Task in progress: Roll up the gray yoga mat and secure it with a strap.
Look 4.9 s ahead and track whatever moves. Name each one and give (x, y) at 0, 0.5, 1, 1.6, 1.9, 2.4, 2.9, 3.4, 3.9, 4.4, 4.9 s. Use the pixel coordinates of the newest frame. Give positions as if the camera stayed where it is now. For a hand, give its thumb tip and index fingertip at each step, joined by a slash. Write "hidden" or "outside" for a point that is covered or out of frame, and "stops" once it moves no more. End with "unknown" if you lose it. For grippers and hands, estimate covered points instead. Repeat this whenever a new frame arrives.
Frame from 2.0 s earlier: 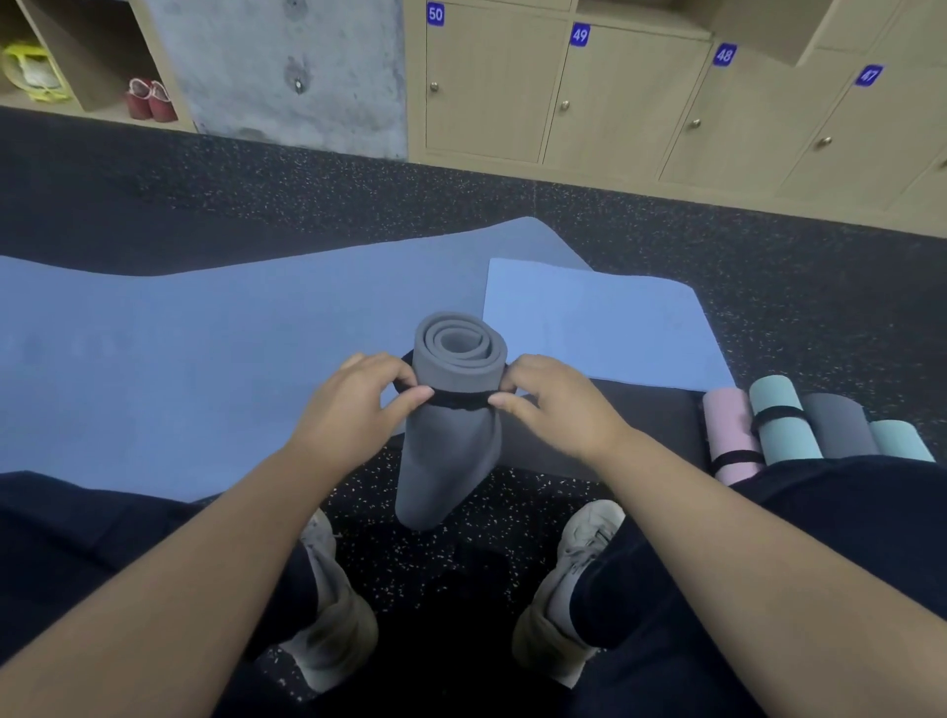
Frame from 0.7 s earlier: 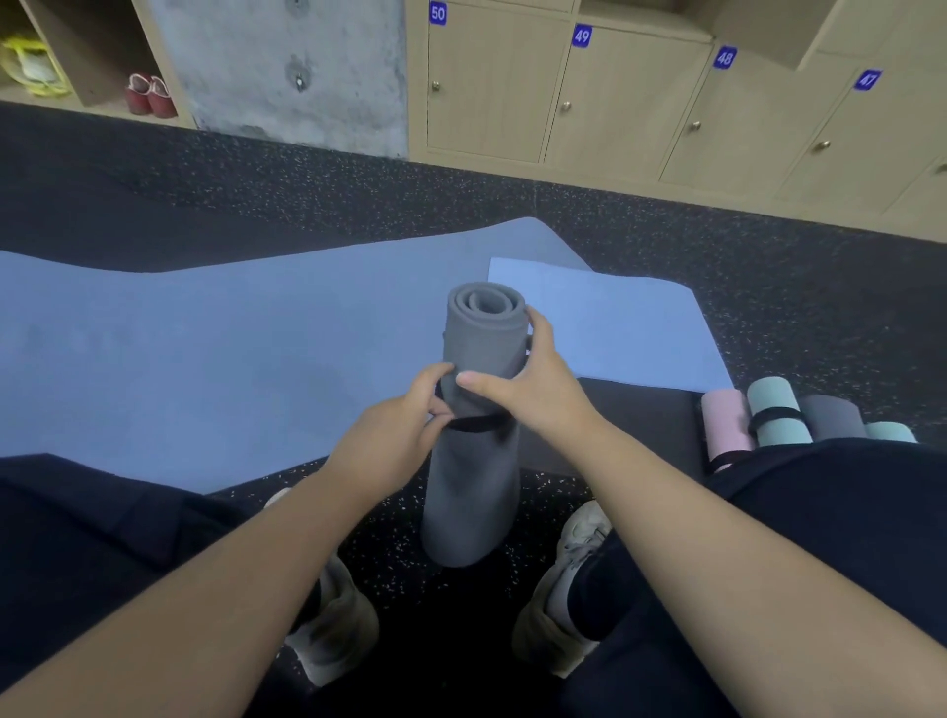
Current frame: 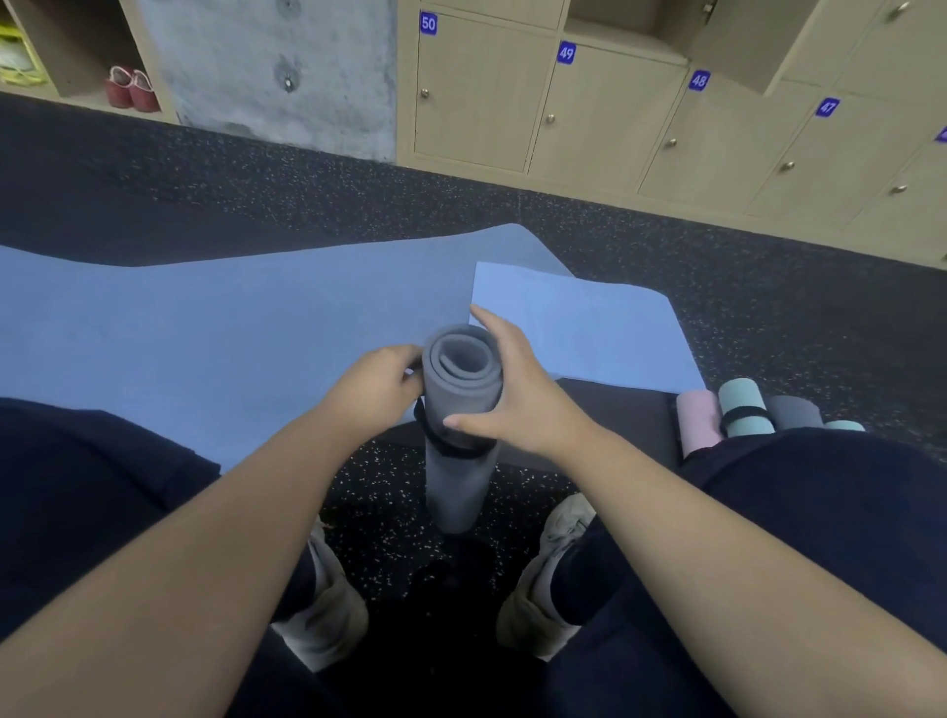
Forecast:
rolled gray yoga mat: (460, 437) (481, 436) (454, 401) (470, 407) (471, 402) (474, 399) (470, 394) (476, 383) (465, 384) (430, 390) (428, 394)
black elastic strap: (456, 449) (480, 444) (463, 424) (480, 422) (480, 411) (486, 409) (464, 411) (465, 412) (471, 407) (424, 412) (420, 422)
left hand: (419, 366)/(426, 369) (452, 377)/(458, 371) (453, 342)/(479, 330) (458, 374)/(456, 350) (434, 391)/(453, 371) (453, 381)/(455, 380) (422, 410)/(427, 399) (497, 445)/(513, 402) (469, 380)/(433, 298) (436, 358)/(438, 322) (405, 377)/(435, 351)
right hand: (446, 418)/(469, 308) (458, 397)/(470, 320) (476, 400)/(485, 296) (468, 367)/(464, 309) (472, 349)/(454, 305) (459, 349)/(476, 330) (488, 341)/(481, 327) (472, 322)/(471, 307) (491, 288)/(471, 266) (468, 383)/(461, 381) (455, 382)/(468, 388)

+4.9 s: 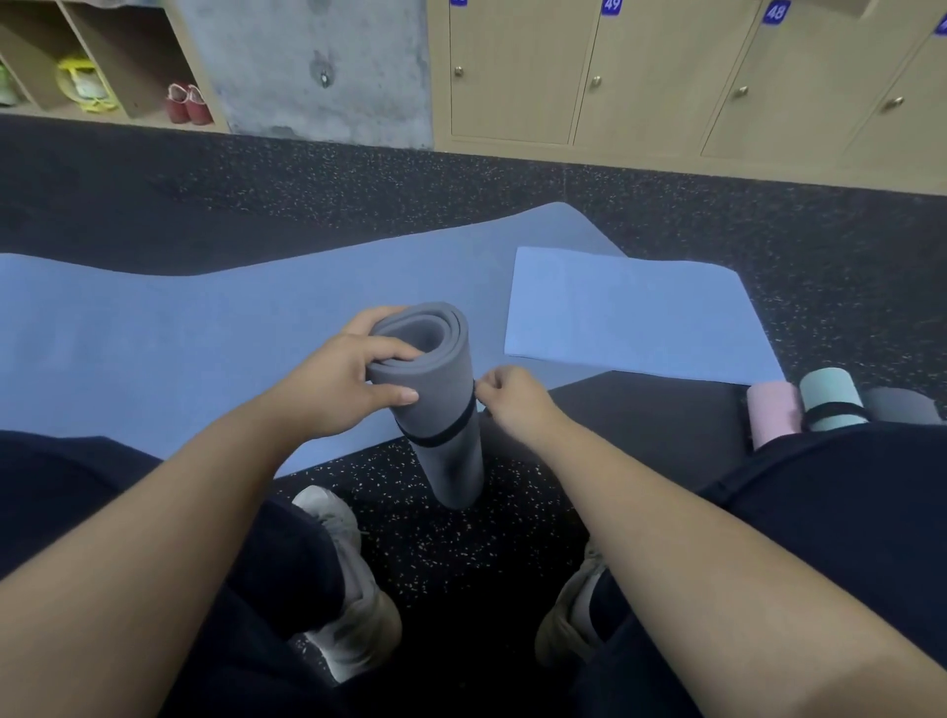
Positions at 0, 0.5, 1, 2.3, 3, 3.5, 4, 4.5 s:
rolled gray yoga mat: (440, 412) (448, 407) (564, 284) outside outside outside outside outside
black elastic strap: (441, 435) (451, 430) (569, 368) outside outside outside outside outside
left hand: (418, 391)/(443, 366) (437, 380)/(449, 349) (554, 326)/(590, 240) outside outside (933, 571)/outside (911, 561)/outside (911, 589)/outside
right hand: (479, 389)/(492, 397) (484, 397)/(495, 350) (620, 244)/(610, 182) outside outside outside outside outside

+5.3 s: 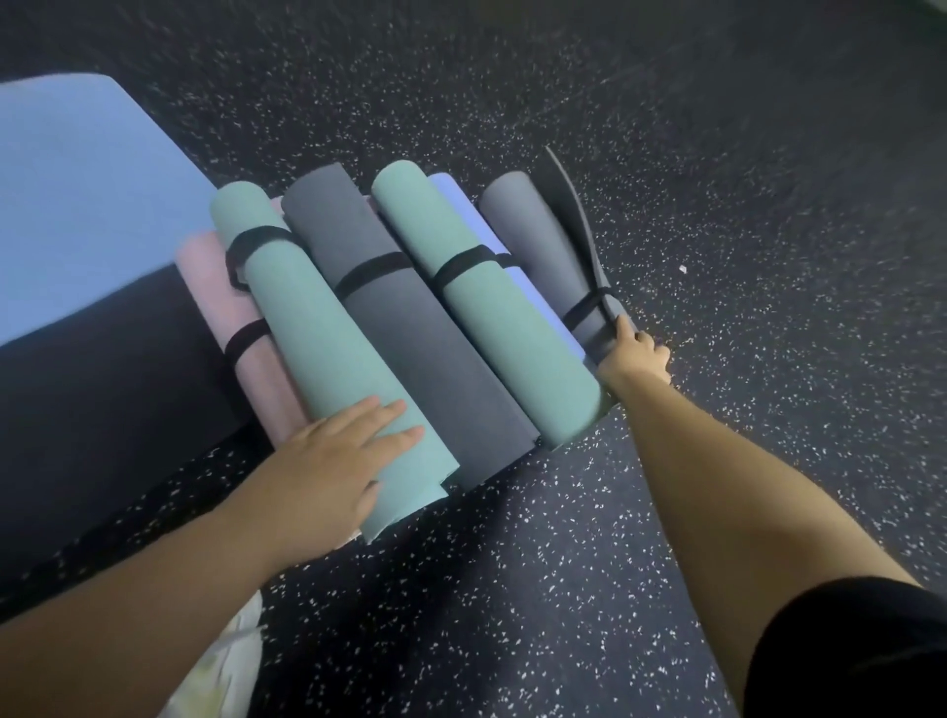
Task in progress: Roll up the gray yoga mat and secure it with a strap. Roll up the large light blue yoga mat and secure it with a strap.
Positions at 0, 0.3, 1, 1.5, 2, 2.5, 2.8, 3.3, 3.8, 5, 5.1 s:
rolled gray yoga mat: (559, 269) (562, 264) (585, 281) (585, 281) (585, 281) hidden hidden hidden hidden hidden hidden
black elastic strap: (587, 303) (589, 305) (643, 361) (643, 361) hidden hidden hidden hidden hidden hidden hidden
small light blue yoga mat: (67, 200) (67, 200) (67, 200) (67, 200) (67, 200) (67, 200) (67, 200) (67, 200) (114, 228) outside outside
left hand: (368, 480)/(421, 426) (364, 469)/(414, 412) outside/(44, 354) unknown
right hand: (606, 363)/(626, 315) (584, 349)/(614, 319) (421, 324)/(466, 249) unknown

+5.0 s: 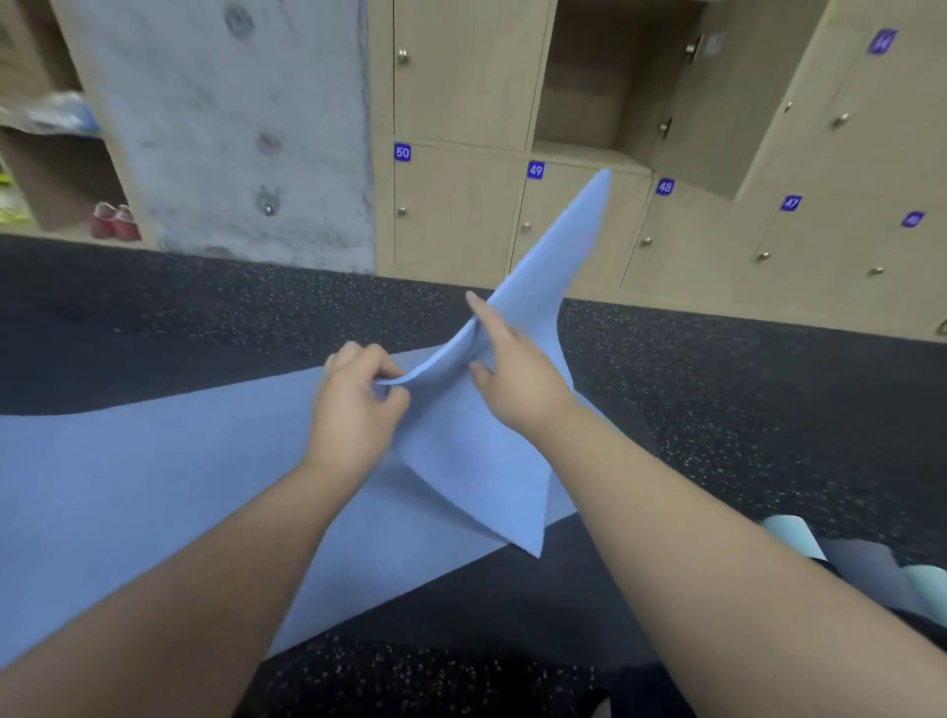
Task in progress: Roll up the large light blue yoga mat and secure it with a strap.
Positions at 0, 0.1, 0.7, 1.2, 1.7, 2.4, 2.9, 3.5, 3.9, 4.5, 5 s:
small light blue yoga mat: (496, 388) (483, 399) (420, 389) (413, 514) (415, 528) (414, 535) (415, 532) (413, 530) (416, 531) stops
left hand: (388, 391)/(398, 391) (374, 399)/(388, 396) (310, 477)/(318, 494) (348, 638)/(341, 623) (329, 652)/(326, 653) outside/(416, 677) (395, 705)/(405, 663) (397, 698)/(401, 651) (363, 700)/(401, 644) (402, 645)/(357, 650) (396, 664)/(389, 645)
right hand: (477, 357)/(466, 289) (494, 360)/(497, 304) (481, 467)/(463, 426) (441, 674)/(437, 602) (463, 640)/(470, 649) (486, 649)/(484, 654) (485, 653)/(487, 656) (482, 690)/(486, 644) (476, 665)/(488, 647) (463, 647)/(491, 655) (464, 637)/(493, 647)

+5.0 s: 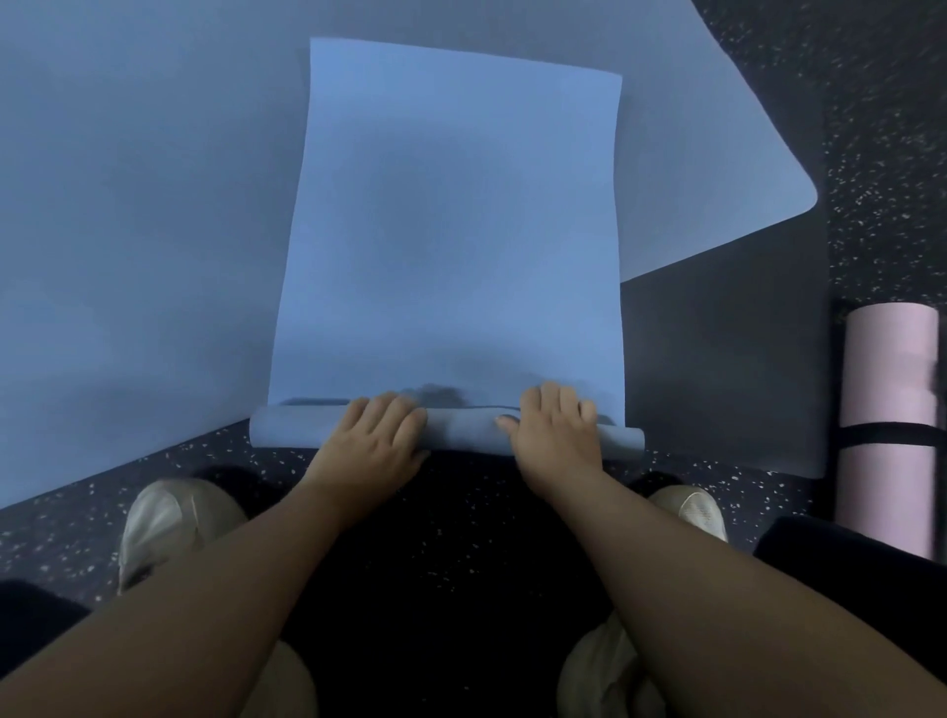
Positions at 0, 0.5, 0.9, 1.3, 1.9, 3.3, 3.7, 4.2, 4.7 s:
small light blue yoga mat: (453, 264) (454, 249) (453, 246) (456, 233) (456, 225) (455, 202) (457, 192) (455, 244) (445, 318)
left hand: (419, 433)/(409, 412) (411, 397)/(417, 387) (421, 373)/(424, 358) (435, 390)/(424, 366) (457, 402)/(446, 304) (450, 365)/(438, 287) (467, 317)/(454, 235) (442, 372)/(440, 315) (435, 463)/(436, 397)
right hand: (505, 407)/(539, 416) (515, 379)/(531, 392) (496, 432)/(514, 380) (479, 407)/(508, 340) (477, 379)/(505, 324) (477, 338)/(493, 272) (493, 329)/(503, 259) (490, 374)/(521, 321) (482, 435)/(501, 386)

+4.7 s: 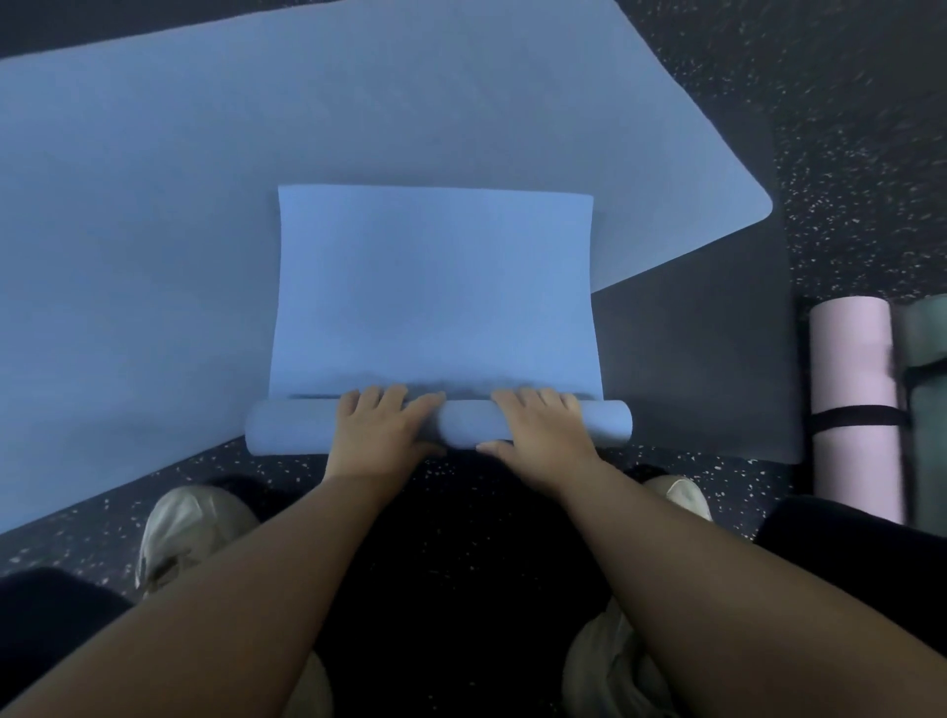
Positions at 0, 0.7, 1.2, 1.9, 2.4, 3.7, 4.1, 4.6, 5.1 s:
small light blue yoga mat: (436, 329) (436, 309) (436, 300) (438, 283) (438, 275) (438, 397) (436, 399) (432, 369) (431, 365)
left hand: (432, 465)/(432, 403) (460, 403)/(446, 335) (464, 364)/(449, 316) (417, 380)/(428, 308) (447, 346)/(432, 262) (393, 465)/(434, 392) (451, 470)/(440, 361) (449, 382)/(407, 299) (413, 409)/(384, 317)
right hand: (475, 434)/(492, 389) (485, 382)/(502, 370) (497, 421)/(500, 357) (475, 359)/(482, 283) (461, 334)/(481, 245) (483, 464)/(493, 386) (513, 467)/(514, 399) (468, 429)/(492, 335) (474, 411)/(487, 318)

